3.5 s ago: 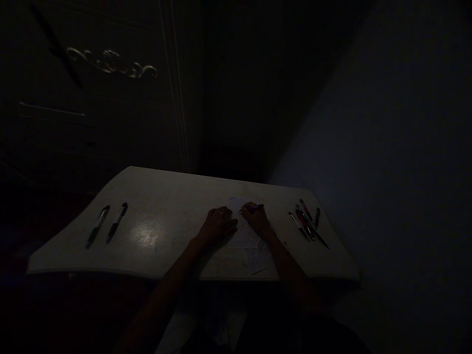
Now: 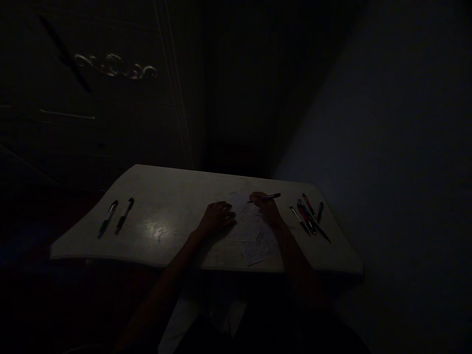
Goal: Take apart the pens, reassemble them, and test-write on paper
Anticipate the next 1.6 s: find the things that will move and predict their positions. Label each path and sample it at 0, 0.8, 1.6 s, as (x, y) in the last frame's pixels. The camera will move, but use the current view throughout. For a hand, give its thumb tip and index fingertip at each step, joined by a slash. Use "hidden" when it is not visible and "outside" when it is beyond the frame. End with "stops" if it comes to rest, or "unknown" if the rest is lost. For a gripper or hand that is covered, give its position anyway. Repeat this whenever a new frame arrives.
dark purple click pen: (265, 199) (251, 223) (252, 232)
left hand: (234, 220)/(235, 214) (219, 231)/(219, 230) (218, 230)/(218, 230)
right hand: (250, 200)/(250, 198) (262, 199)/(255, 223) (260, 203)/(247, 227)

